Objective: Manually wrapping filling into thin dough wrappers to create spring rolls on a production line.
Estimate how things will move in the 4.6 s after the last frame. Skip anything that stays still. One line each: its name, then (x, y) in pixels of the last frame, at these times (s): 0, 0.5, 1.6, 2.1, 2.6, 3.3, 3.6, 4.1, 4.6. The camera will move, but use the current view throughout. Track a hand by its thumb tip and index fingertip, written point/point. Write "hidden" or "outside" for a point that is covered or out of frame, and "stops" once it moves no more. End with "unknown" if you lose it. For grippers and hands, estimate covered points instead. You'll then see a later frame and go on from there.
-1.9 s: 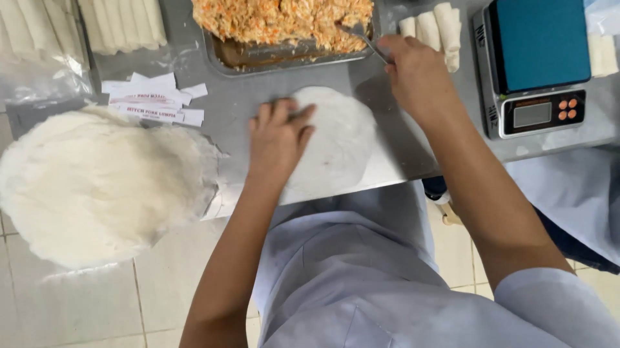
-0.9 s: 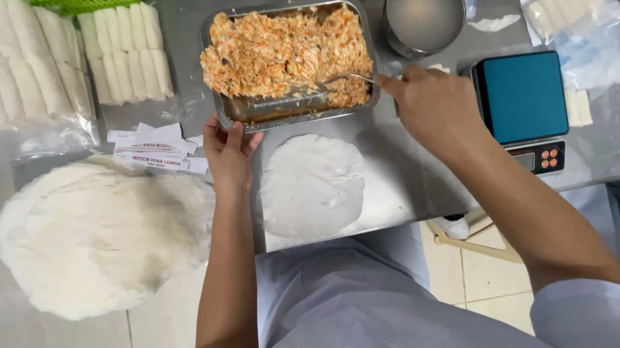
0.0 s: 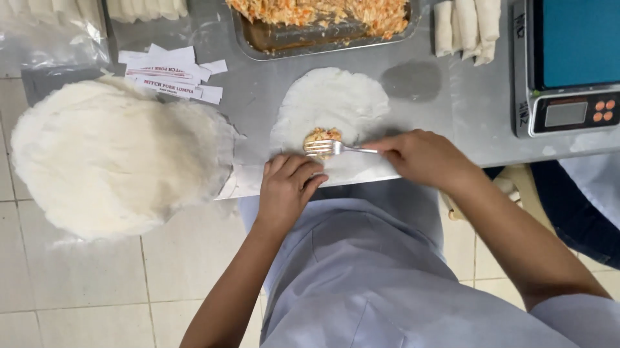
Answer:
metal fork: (351, 149) (348, 105) (431, 53) stops
thin wrapper made into a spring roll: (329, 126) (328, 128) (329, 129) (325, 132) (342, 132) (343, 129) (336, 132) (325, 134) (323, 134)
left hand: (326, 180)/(320, 170) (325, 174)/(322, 173) (320, 158)/(316, 151) (290, 151)/(292, 148) (323, 150)/(337, 148) (333, 153)/(343, 141) (335, 158)/(342, 147) (336, 155)/(337, 147) (323, 158)/(336, 145)
right hand: (387, 157)/(368, 150) (384, 122)/(361, 110) (323, 156)/(324, 152) (303, 159)/(299, 159) (354, 158)/(344, 122) (362, 159)/(360, 129) (364, 136)/(362, 132) (351, 153)/(341, 127) unknown

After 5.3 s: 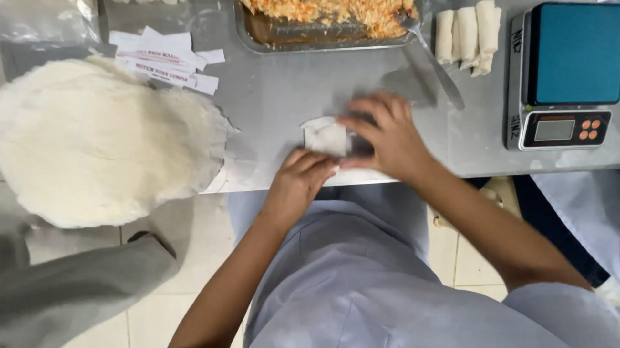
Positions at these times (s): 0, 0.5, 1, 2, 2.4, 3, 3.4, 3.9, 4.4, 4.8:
thin wrapper made into a spring roll: (327, 147) (328, 146) (329, 137) (341, 176) (460, 27) (415, 48) stops
thin round dough wrapper: hidden hidden hidden hidden (144, 148) (321, 122) (323, 121) (334, 131) (329, 135) (328, 139)
thin round dough wrapper: hidden hidden hidden hidden (150, 141) (323, 119) (325, 118) (330, 124) (332, 128) (330, 131)
left hand: (336, 174)/(339, 164) (323, 155)/(321, 148) (321, 143)/(323, 137) (314, 177)/(314, 162) (200, 135)/(202, 133) (251, 130)/(248, 119) (363, 178)/(360, 161) (348, 146)/(341, 145) (349, 153)/(349, 119) (346, 145)/(348, 118)
right hand: (340, 171)/(334, 125) (328, 167)/(327, 154) (329, 146)/(328, 137) (361, 179)/(359, 169) (452, 45)/(466, 35) (410, 127)/(360, 132) (368, 168)/(370, 144) (374, 178)/(377, 147) (367, 154)/(372, 125) (368, 132)/(367, 107)

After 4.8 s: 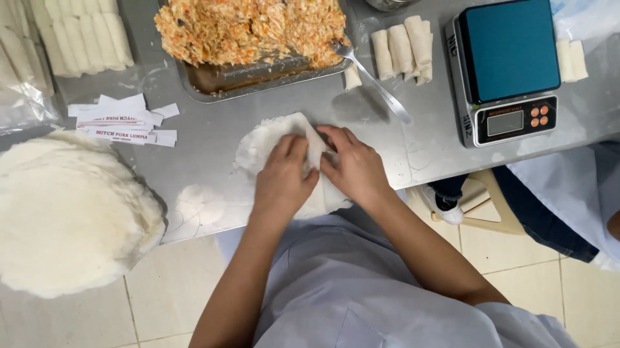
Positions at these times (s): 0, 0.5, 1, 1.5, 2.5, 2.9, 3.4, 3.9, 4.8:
metal fork: (373, 81) (373, 81) (373, 81) (373, 81) (373, 81) (376, 71) (360, 6) (354, 20) (356, 25)
thin wrapper made into a spring roll: (352, 76) (352, 76) (352, 76) (352, 76) (352, 76) (352, 76) (352, 76) (352, 76) (380, 47)
thin round dough wrapper: (295, 162) (307, 165) (310, 171) (319, 152) (261, 150) (282, 153) stops
thin round dough wrapper: (289, 160) (295, 165) (260, 183) (40, 198) (67, 213) stops
left hand: (308, 169)/(306, 143) (296, 145)/(300, 135) (213, 164)/(230, 174) (30, 228)/(16, 221) (322, 193)/(323, 176) (338, 153)/(338, 136) (376, 109)/(371, 74) (370, 115)/(376, 103) (397, 87)/(388, 50)
right hand: (327, 154)/(320, 130) (332, 131)/(322, 127) (330, 132)/(326, 135) (345, 127)/(343, 126) (339, 105)/(346, 75) (396, 115)/(385, 100) (405, 26)/(369, 12) (414, 7)/(398, 1) (424, 135)/(414, 132)

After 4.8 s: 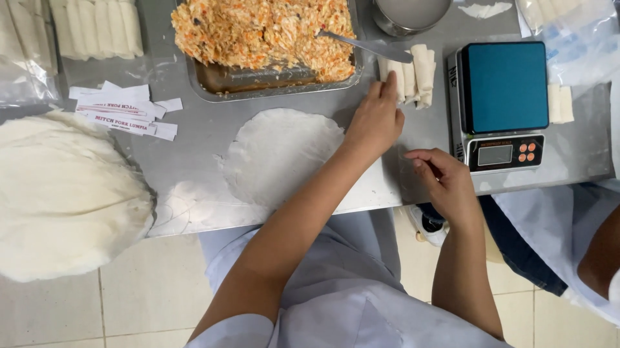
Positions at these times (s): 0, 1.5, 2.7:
thin wrapper made into a spring roll: (385, 70) (372, 101) (398, 133)
left hand: (396, 110)/(392, 73) (265, 152)/(270, 139) (280, 191)/(289, 173)
right hand: (417, 158)/(408, 154) (377, 116)/(381, 106) (368, 40)/(370, 51)

